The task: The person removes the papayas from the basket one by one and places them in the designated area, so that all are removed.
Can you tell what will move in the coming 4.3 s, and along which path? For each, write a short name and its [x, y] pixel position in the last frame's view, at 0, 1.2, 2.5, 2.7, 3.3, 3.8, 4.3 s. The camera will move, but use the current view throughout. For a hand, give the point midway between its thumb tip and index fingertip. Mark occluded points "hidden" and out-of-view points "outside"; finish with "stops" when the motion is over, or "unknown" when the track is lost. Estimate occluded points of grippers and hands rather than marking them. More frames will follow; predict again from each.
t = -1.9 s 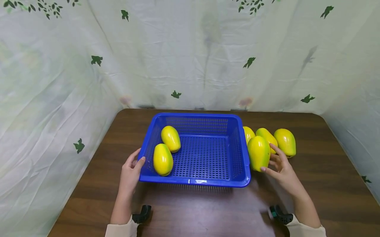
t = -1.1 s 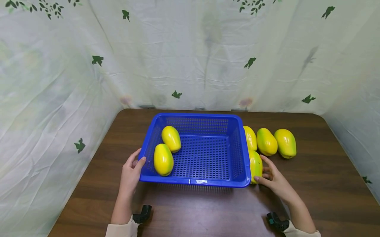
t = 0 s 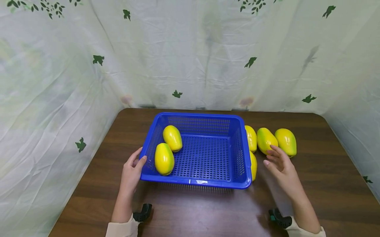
right hand: [262, 153] [198, 124] [161, 147] [160, 149] [158, 155] [157, 157] [158, 153]

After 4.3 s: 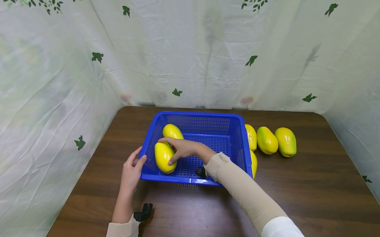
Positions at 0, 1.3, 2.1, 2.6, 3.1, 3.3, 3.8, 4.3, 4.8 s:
yellow-green papaya: [165, 157] [196, 139] [230, 140] [255, 147] [269, 160] [269, 165] stops
right hand: [158, 152] [193, 134] [230, 136] [257, 145] [270, 157] [269, 160] [268, 163] [271, 159] [272, 147]

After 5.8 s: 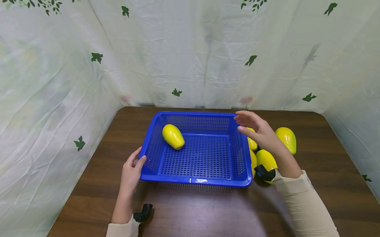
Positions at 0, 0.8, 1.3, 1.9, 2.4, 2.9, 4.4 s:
yellow-green papaya: [173, 136] [173, 136] [173, 136] [173, 136] [171, 138] [171, 139] [178, 124]
right hand: [232, 121] [186, 120] [177, 125] [169, 132] [165, 135] [165, 136] [175, 122]

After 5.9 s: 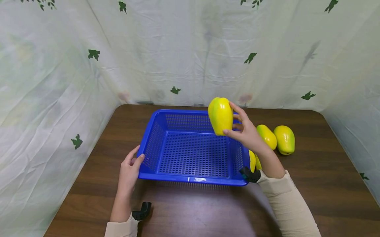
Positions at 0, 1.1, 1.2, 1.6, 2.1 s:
yellow-green papaya: [220, 117] [276, 140] [279, 144] [289, 155] [289, 165]
right hand: [221, 117] [277, 142] [281, 145] [290, 155] [290, 161]

